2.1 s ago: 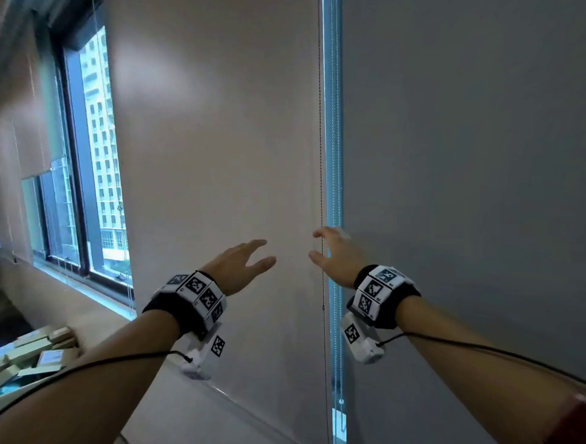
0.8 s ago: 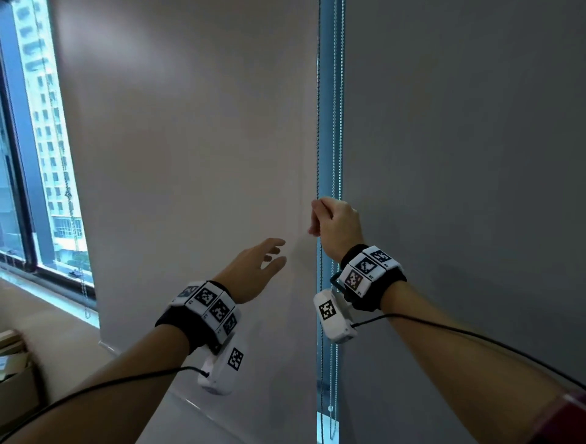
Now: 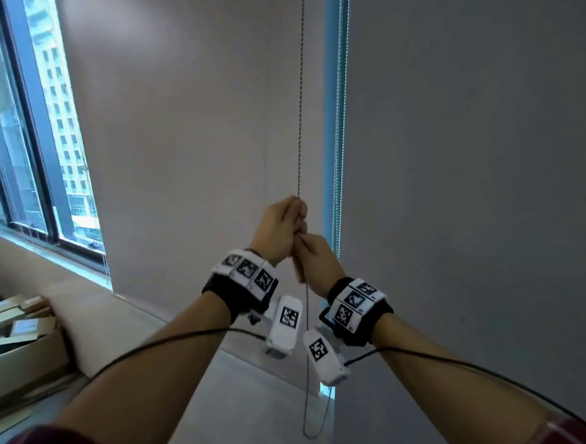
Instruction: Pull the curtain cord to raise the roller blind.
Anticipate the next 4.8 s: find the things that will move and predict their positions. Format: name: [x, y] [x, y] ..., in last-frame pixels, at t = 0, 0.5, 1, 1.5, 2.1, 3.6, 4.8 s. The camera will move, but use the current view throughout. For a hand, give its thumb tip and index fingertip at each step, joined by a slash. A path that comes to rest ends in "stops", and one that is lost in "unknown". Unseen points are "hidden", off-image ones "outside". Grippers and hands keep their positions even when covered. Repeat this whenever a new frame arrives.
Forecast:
beaded pull cord loop: [299, 224] [315, 224] [304, 198] [291, 149] [312, 102] [277, 65] outside
gray-brown roller blind: [201, 174] [200, 147] [194, 96] [197, 28] outside outside outside
left hand: [297, 200]/[306, 215] [317, 295]/[319, 300] [304, 174]/[310, 192] [276, 144]/[303, 145] [314, 197]/[307, 214] outside/[302, 7] outside
right hand: [290, 238]/[293, 259] [305, 152]/[295, 177] [294, 231]/[288, 233] [283, 138]/[277, 160] [310, 32]/[291, 45] [265, 148]/[266, 171] [271, 75]/[259, 89]

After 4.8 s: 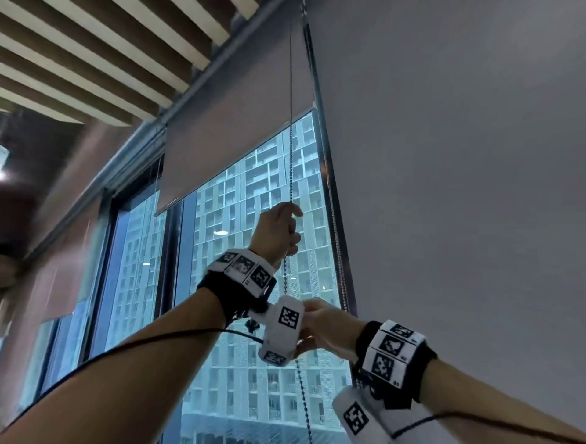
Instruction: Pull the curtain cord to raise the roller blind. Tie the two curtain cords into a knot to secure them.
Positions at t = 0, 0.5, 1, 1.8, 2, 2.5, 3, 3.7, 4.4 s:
beaded pull cord loop: [286, 265] [316, 246] [287, 236] [318, 211] [317, 201] [313, 254] [281, 276] [274, 281] [319, 298]
gray-brown roller blind: [238, 110] [233, 92] [234, 70] [230, 48] [231, 47] [234, 68] [234, 68] [234, 68] hidden
left hand: [289, 211]/[301, 216] [312, 277]/[325, 282] [291, 182]/[303, 188] [284, 189]/[304, 201] [299, 153]/[306, 159] [314, 227]/[325, 227] [282, 283]/[294, 291] [273, 288]/[285, 293] [311, 302]/[306, 308]
right hand: [284, 315]/[276, 327] [303, 194]/[294, 204] [287, 283]/[287, 312] [309, 171]/[299, 186] [312, 167]/[303, 184] [316, 251]/[316, 264] [353, 304]/[354, 287] [313, 280]/[310, 290] [323, 300]/[334, 311]

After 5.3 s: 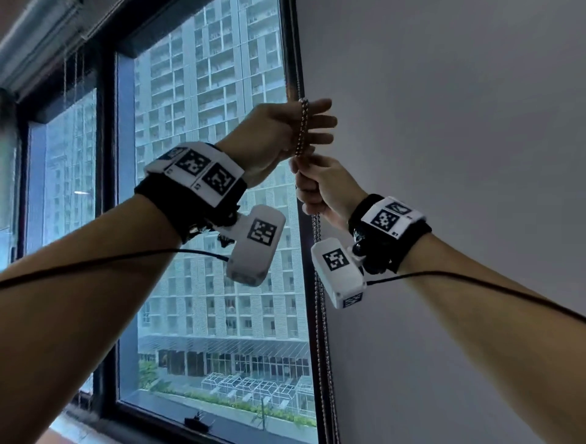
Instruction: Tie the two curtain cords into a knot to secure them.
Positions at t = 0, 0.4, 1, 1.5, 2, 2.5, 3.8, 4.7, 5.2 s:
beaded pull cord loop: [300, 151] [303, 167] [307, 181] [298, 196] [301, 174] [299, 183] [304, 185] stops
left hand: [289, 150]/[325, 114] [288, 161]/[313, 127] [315, 161]/[333, 150] [298, 167]/[306, 149] [303, 179]/[312, 161] [303, 180]/[315, 171] [305, 182]/[313, 154] [303, 185]/[317, 148] [303, 190]/[327, 161]
right hand: [295, 156]/[297, 172] [300, 179]/[305, 199] [301, 196]/[310, 216] [308, 209]/[317, 223] [305, 156]/[303, 166] [299, 171]/[304, 176] [293, 164]/[307, 177] [312, 182]/[310, 183] [309, 188]/[306, 188]

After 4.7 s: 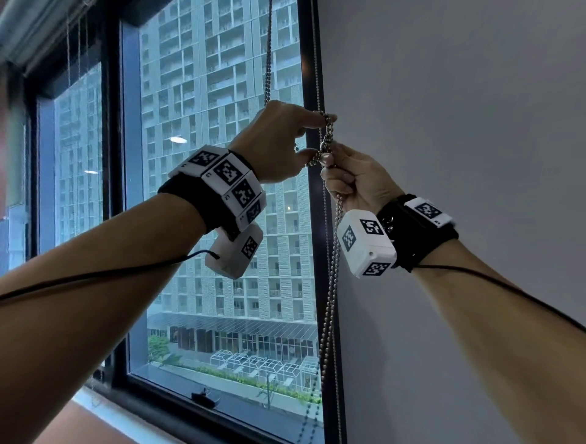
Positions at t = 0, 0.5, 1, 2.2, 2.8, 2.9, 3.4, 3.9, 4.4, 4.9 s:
beaded pull cord loop: [325, 154] [323, 155] [319, 153] [315, 164] [321, 164] [321, 168] [323, 170] [320, 164] [292, 164] [288, 179]
left hand: [318, 153]/[336, 110] [318, 158]/[347, 125] [309, 163]/[335, 113] [312, 163]/[332, 134] [309, 167]/[327, 120] [309, 169]/[326, 120] [313, 171]/[329, 120] [310, 166]/[327, 106] [279, 175]/[300, 119] [277, 177]/[297, 120]
right hand: [328, 151]/[326, 151] [325, 158]/[322, 156] [322, 152]/[330, 135] [308, 155]/[310, 153] [319, 154]/[327, 166] [325, 161]/[328, 170] [329, 171]/[328, 175] [323, 150]/[324, 169] [387, 105]/[375, 92] [358, 159]/[345, 159]

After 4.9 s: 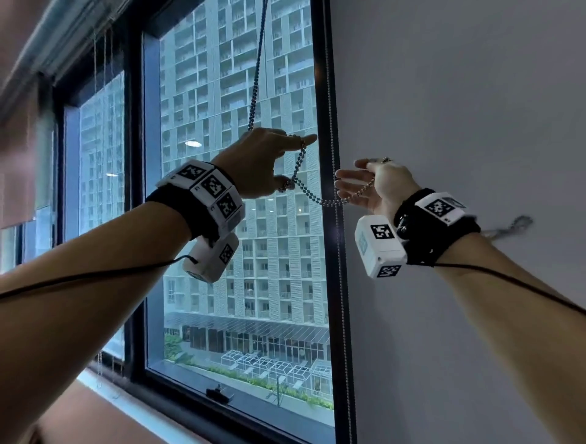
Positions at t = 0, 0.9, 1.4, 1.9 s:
beaded pull cord loop: [302, 186] [297, 185] [283, 165] [282, 173]
left hand: [292, 184]/[312, 130] [297, 184]/[316, 138] [271, 172]/[282, 158] [259, 162]/[264, 166]
right hand: [369, 167]/[356, 166] [295, 186]/[297, 205] [339, 165]/[329, 179] [340, 185]/[333, 199]

